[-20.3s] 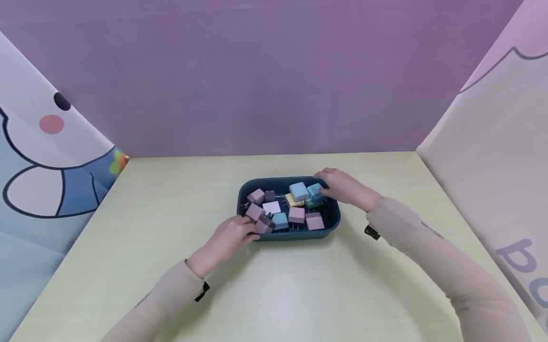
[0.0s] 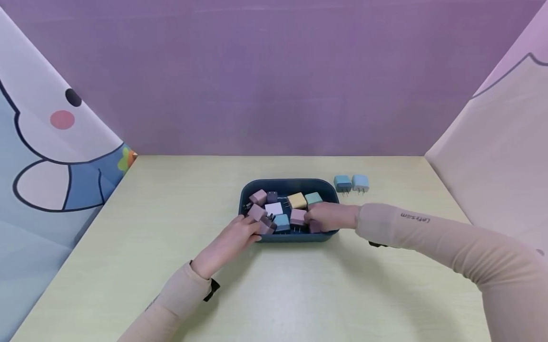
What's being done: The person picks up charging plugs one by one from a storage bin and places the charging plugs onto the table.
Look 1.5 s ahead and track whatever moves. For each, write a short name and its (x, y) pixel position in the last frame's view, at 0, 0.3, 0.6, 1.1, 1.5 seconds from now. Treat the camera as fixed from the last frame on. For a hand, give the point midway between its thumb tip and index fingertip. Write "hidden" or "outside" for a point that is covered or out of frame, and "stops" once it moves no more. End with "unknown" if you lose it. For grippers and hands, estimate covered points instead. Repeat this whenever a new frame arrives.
right hand: (308, 228) (308, 228) (309, 228) (312, 225) (316, 220)

